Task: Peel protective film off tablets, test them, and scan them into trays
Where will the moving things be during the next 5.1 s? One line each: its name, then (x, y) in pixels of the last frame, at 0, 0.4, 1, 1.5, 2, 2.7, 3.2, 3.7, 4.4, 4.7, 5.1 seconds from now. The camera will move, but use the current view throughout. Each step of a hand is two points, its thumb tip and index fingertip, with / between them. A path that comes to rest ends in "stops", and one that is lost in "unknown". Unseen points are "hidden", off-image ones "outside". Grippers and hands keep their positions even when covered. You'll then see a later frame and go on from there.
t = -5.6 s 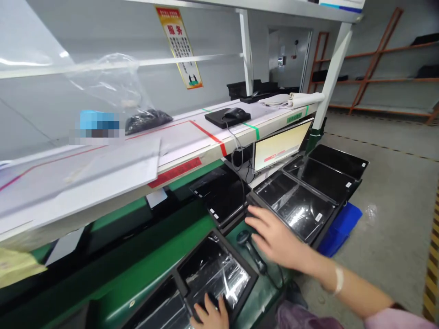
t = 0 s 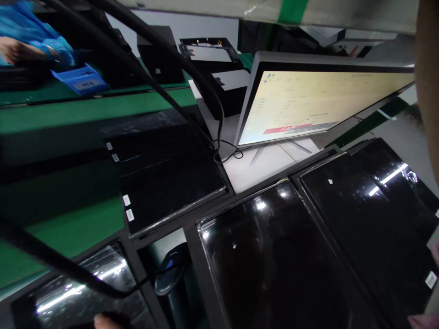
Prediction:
handheld barcode scanner: (176, 285) (176, 285) (176, 285) (176, 285) outside outside outside outside hidden hidden hidden
black foam tray with two tablets: (72, 297) (72, 297) (72, 297) (72, 297) outside outside outside outside outside outside outside

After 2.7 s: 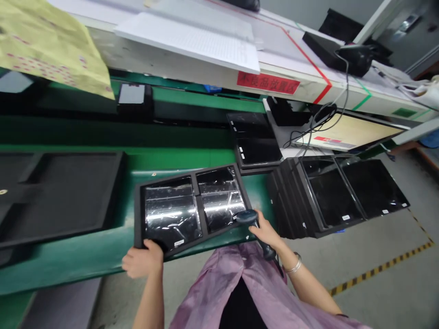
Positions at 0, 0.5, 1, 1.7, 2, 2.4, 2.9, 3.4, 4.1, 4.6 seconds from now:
handheld barcode scanner: (256, 228) (245, 236) (205, 256) (315, 268) (424, 315) (413, 260) (418, 243) outside (425, 251) (393, 238)
black foam tray with two tablets: (351, 189) (351, 189) (351, 189) (351, 189) (351, 189) (344, 186) (333, 183) (334, 181) (326, 180) (327, 176)
right hand: (252, 228)/(252, 211) (237, 231)/(242, 213) (193, 251)/(201, 233) (315, 258)/(308, 234) (414, 292)/(409, 269) (405, 248)/(398, 225) (416, 234)/(402, 213) outside/(437, 210) (430, 244)/(403, 223) (393, 235)/(379, 214)

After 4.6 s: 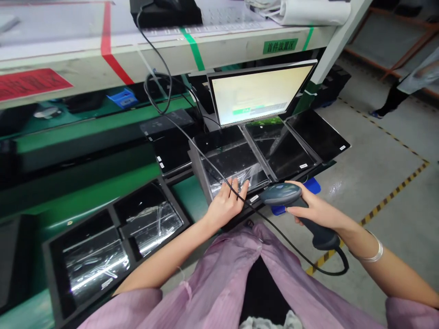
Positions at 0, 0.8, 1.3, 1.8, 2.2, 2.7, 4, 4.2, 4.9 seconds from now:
handheld barcode scanner: (302, 208) (343, 201) (344, 177) (342, 173) (342, 173) (341, 172) (308, 212) (300, 211) (300, 209)
left hand: (239, 196)/(247, 183) (240, 191)/(248, 178) (245, 189)/(247, 175) (245, 186)/(243, 174) (246, 185)/(244, 173) (246, 185)/(244, 173) (249, 208)/(262, 202) (253, 210)/(259, 205) (251, 213)/(251, 207)
right hand: (288, 210)/(285, 185) (327, 199)/(324, 174) (331, 176)/(330, 156) (329, 174)/(328, 154) (329, 173)/(327, 154) (329, 172)/(326, 154) (314, 211)/(299, 209) (305, 214)/(296, 212) (306, 208)/(291, 199)

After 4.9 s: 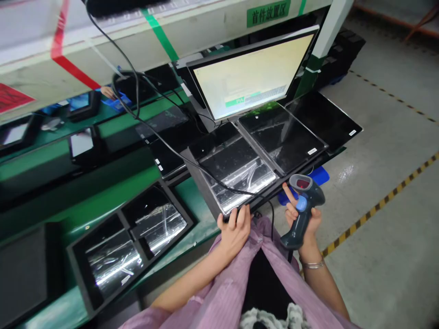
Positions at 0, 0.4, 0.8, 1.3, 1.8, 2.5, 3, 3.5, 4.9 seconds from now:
handheld barcode scanner: (302, 208) (305, 212) (293, 207) (292, 207) (338, 189) (339, 170) (343, 179) (318, 215) (334, 184)
black foam tray with two tablets: (257, 150) (252, 144) (249, 144) (249, 144) (250, 142) (248, 142) (251, 144) (249, 144) (251, 138)
black foam tray with two tablets: (266, 180) (266, 180) (266, 180) (266, 180) (266, 180) (264, 176) (263, 174) (259, 172) (257, 166)
left hand: (249, 213)/(249, 207) (242, 198)/(239, 200) (240, 198)/(237, 198) (239, 199)/(237, 199) (239, 200)/(237, 199) (295, 161)/(298, 157) (295, 187)/(294, 186) (279, 188)/(278, 187) (268, 187)/(274, 169)
right hand: (308, 207)/(292, 197) (299, 214)/(297, 196) (281, 207)/(278, 184) (281, 207)/(278, 186) (318, 188)/(320, 165) (326, 172)/(325, 154) (331, 176)/(336, 163) (313, 212)/(315, 198) (323, 184)/(327, 164)

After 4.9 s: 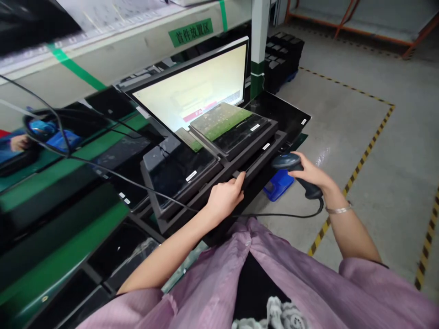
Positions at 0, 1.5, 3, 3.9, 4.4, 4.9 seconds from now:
handheld barcode scanner: (298, 172) (279, 185) (275, 208) (257, 198) (257, 198) (263, 211)
black foam tray with two tablets: (209, 149) (206, 146) (204, 145) (204, 145) (203, 145) (202, 141)
left hand: (239, 191)/(241, 172) (238, 189)/(241, 169) (237, 190)/(241, 171) (234, 189)/(239, 167) (228, 214)/(236, 205) (232, 208)/(231, 208)
right hand: (288, 174)/(289, 155) (271, 189)/(264, 172) (271, 204)/(259, 191) (263, 197)/(254, 184) (263, 191)/(252, 189) (256, 214)/(254, 197)

